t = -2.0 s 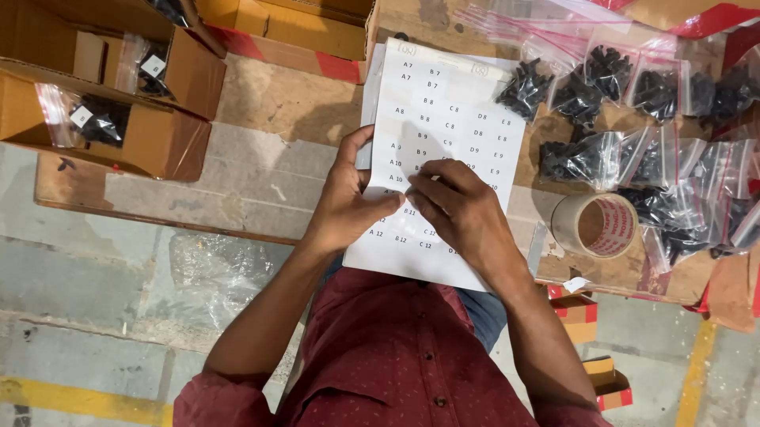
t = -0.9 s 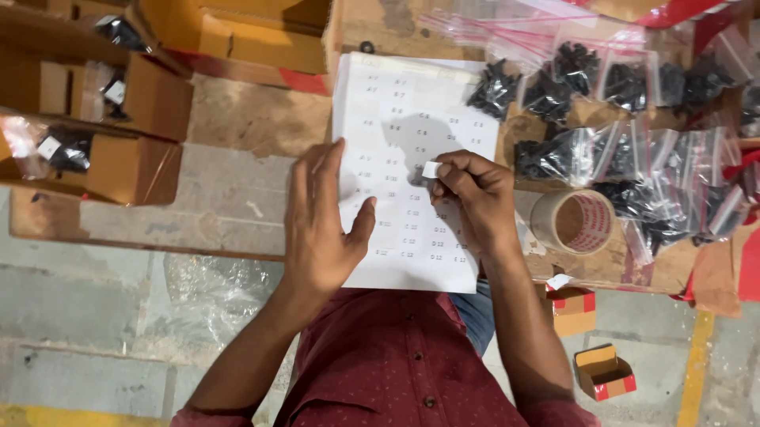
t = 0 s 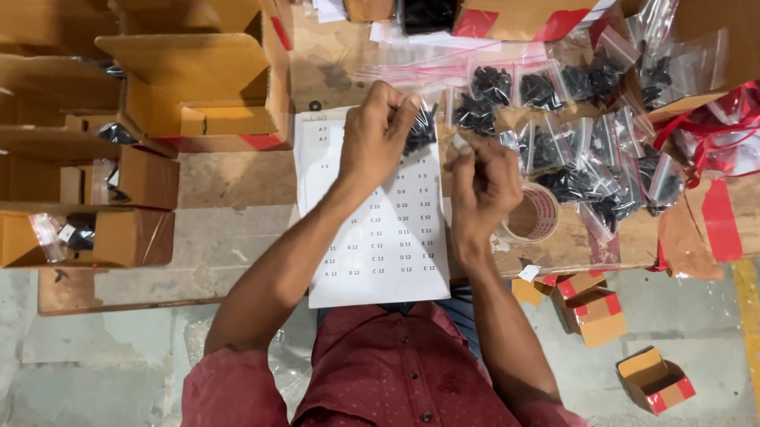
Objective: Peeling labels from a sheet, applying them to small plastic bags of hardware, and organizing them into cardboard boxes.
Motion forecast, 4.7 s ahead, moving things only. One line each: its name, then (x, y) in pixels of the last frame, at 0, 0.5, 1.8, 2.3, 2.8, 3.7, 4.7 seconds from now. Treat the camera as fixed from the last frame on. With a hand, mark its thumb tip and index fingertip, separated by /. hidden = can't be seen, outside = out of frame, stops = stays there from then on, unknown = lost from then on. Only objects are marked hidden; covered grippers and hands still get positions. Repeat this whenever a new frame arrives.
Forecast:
small white label: (458, 142) (420, 141) (357, 205) (170, 124) (184, 107) hidden (192, 136)
zip bag of black hardware: (418, 126) (415, 132) (367, 194) (178, 116) (196, 108) (209, 123) (190, 131)
left hand: (419, 98)/(400, 113) (412, 110)/(397, 128) (348, 178)/(354, 186) (148, 101)/(163, 121) (177, 99)/(172, 82) (209, 132)/(212, 143) (323, 243)/(310, 216)
right hand: (466, 151)/(465, 141) (428, 166)/(426, 140) (372, 208)/(383, 167) (367, 210)/(368, 187) (353, 216)/(348, 206) (355, 220)/(350, 210) (376, 204)/(374, 196)

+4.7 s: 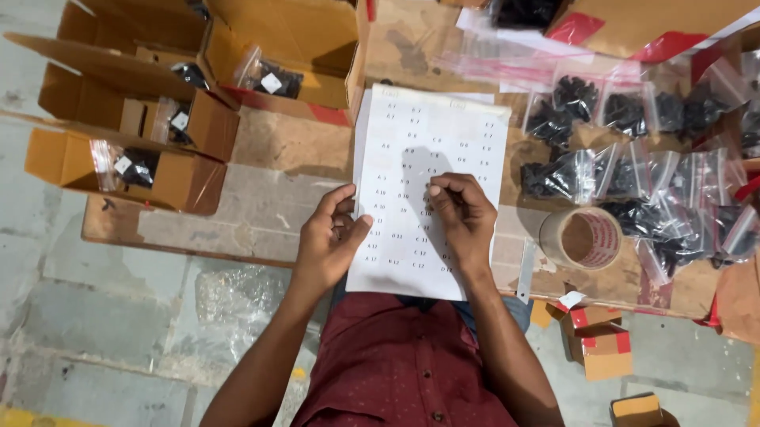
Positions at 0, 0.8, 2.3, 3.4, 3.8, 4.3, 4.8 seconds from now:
small white label: hidden hidden hidden (564, 274) (551, 188) (544, 205) (516, 233)
zip bag of black hardware: (550, 122) (550, 122) (550, 122) (557, 113) (558, 163) (482, 233) (478, 298)
left hand: (370, 222)/(359, 191) (390, 235)/(379, 194) (388, 238)/(367, 187) (541, 105)/(528, 108) (536, 148)/(521, 148) (463, 201)/(460, 213) (484, 276)/(467, 268)
right hand: (433, 192)/(432, 182) (404, 241)/(402, 213) (401, 239)/(401, 214) (578, 281)/(571, 274) (569, 180)/(557, 180) (566, 201)/(545, 184) (524, 238)/(528, 229)

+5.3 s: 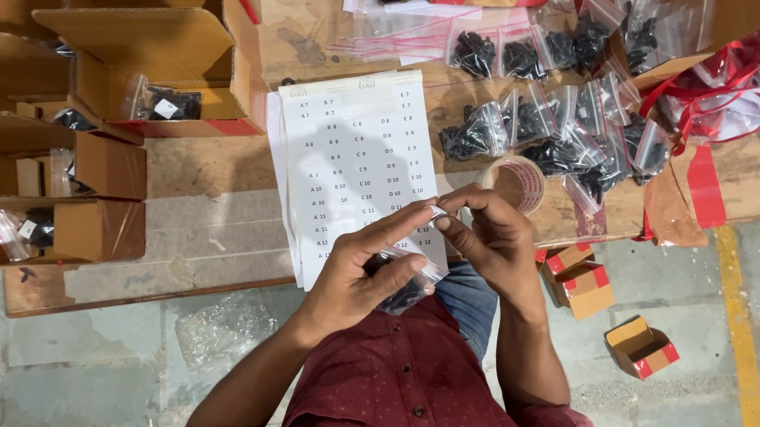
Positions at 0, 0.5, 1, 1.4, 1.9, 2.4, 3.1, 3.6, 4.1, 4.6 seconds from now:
small white label: (436, 212) (470, 221) (481, 225) (479, 227) (483, 230) (421, 255) (416, 264) (437, 294) (455, 321) (473, 347)
zip bag of black hardware: (404, 281) (436, 286) (454, 285) (444, 289) (439, 286) (422, 232) (422, 238) (406, 243) (416, 294) (485, 342)
left hand: (422, 268)/(428, 214) (443, 275)/(457, 223) (457, 279)/(470, 229) (454, 277)/(469, 227) (446, 265)/(463, 234) (406, 212)/(427, 192) (400, 216)/(431, 196) (386, 224)/(417, 204) (466, 157)/(475, 121) (634, 28)/outside
right hand: (444, 227)/(446, 204) (543, 264)/(549, 251) (529, 248)/(536, 236) (541, 247)/(557, 229) (499, 240)/(499, 232) (432, 257)/(428, 255) (424, 250)/(430, 234) (405, 279)/(406, 240) (401, 316)/(397, 288) (453, 357)/(456, 328)

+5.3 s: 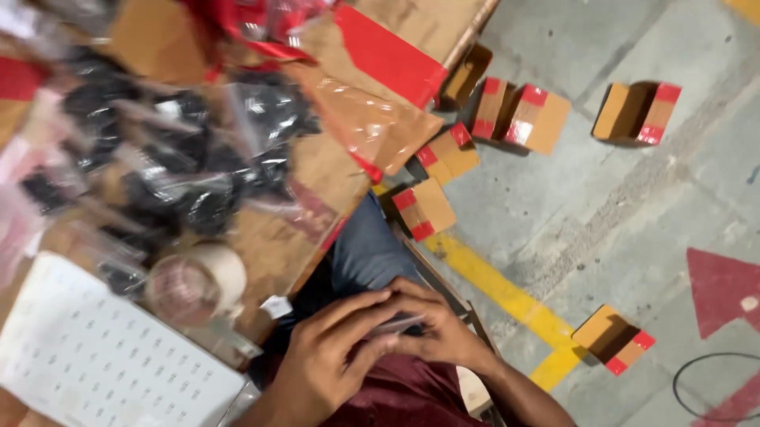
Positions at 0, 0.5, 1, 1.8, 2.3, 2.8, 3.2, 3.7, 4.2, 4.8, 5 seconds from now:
white printed label sheet: (107, 362) (107, 362) (107, 362) (107, 362) (107, 362) (107, 362) (107, 362) (107, 362) (107, 362) (94, 313) (104, 299)
small white label: hidden hidden hidden hidden (467, 209) (487, 265) (247, 301) (81, 354) (98, 339) stops
zip bag of black hardware: (400, 326) (373, 338) (353, 346) (472, 207) (461, 203) (485, 257) (259, 278) (99, 338) (115, 328) stops
cardboard box with red tape: (424, 209) (426, 170) (423, 173) (443, 207) (440, 230) (457, 310) (283, 351) (72, 336) (111, 319) stops
right hand: (384, 345)/(378, 308) (441, 188)/(449, 174) (433, 192)/(436, 187) (508, 238)/(493, 224) (510, 256)/(497, 243) (553, 318)/(545, 314) (258, 325)/(228, 331) (101, 344)/(43, 334) (107, 304)/(72, 287) (254, 278)/(244, 268) (255, 274)/(245, 264)

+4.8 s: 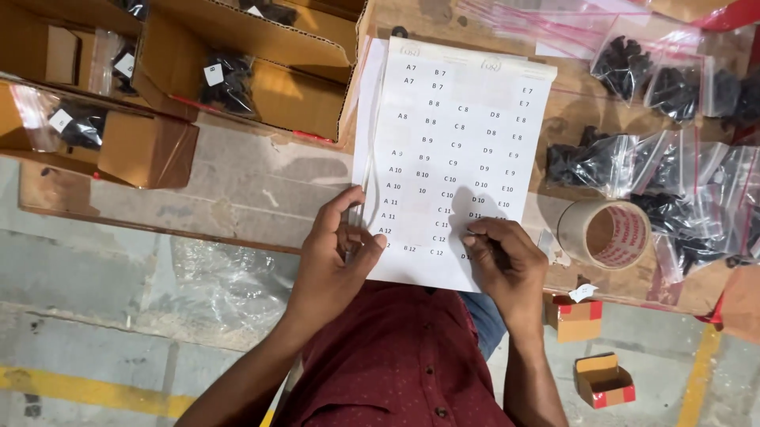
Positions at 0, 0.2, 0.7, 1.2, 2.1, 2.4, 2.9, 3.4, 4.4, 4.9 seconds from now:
white printed label sheet: (454, 166) (463, 162) (459, 167) (457, 169) (460, 168) (457, 167) (484, 152) stops
small white label: (410, 249) (414, 245) (419, 257) (424, 260) (450, 257) (473, 241) (452, 264) (561, 260) outside (699, 424)
left hand: (382, 240)/(358, 186) (376, 245)/(357, 199) (393, 282)/(360, 227) (414, 275)/(367, 212) (413, 273)/(374, 241) (408, 282)/(380, 246) (452, 284)/(445, 271) (457, 311)/(448, 309) (563, 277)/(554, 274) (573, 280)/(556, 265)
right hand: (469, 241)/(474, 227) (474, 241)/(479, 227) (477, 241)/(482, 228) (429, 267)/(423, 238) (451, 267)/(450, 258) (492, 239)/(485, 232) (466, 263)/(456, 255) (575, 272)/(555, 263) outside outside/(688, 426)

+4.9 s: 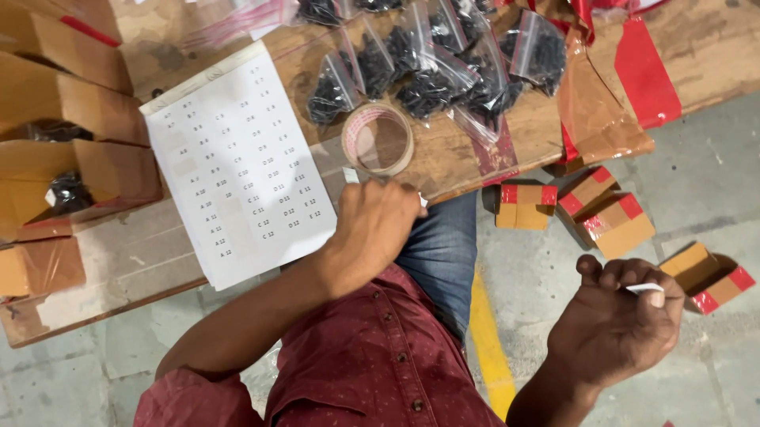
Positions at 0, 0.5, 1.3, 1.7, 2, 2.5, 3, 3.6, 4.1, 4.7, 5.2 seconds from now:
small white label: (644, 288) (622, 287) (322, 146) (324, 145) (306, 147) (319, 184) (422, 248) hidden hidden hidden hidden
zip bag of black hardware: (332, 90) (349, 105) (282, 132) (298, 127) (295, 130) (316, 164) (430, 237) (452, 264) (507, 251) (580, 234) hidden
cardboard box with red tape: hidden hidden hidden hidden hidden hidden hidden hidden hidden (527, 240) (498, 225)
left hand: (419, 215)/(401, 211) (351, 78)/(338, 73) (275, 117)/(267, 109) (266, 120)/(264, 115) (257, 117)/(268, 117) (284, 155)/(295, 151) (421, 229)/(431, 204) (441, 258)/(446, 249) unknown
right hand: (652, 304)/(637, 298) (627, 298)/(617, 294) (333, 143)/(330, 143) (328, 144)/(336, 140) (342, 127)/(360, 131) (327, 170)/(333, 138) (461, 241)/(432, 220) (474, 147)/(474, 141) (479, 151)/(477, 139) (459, 274)/(457, 258) (451, 285)/(450, 281)

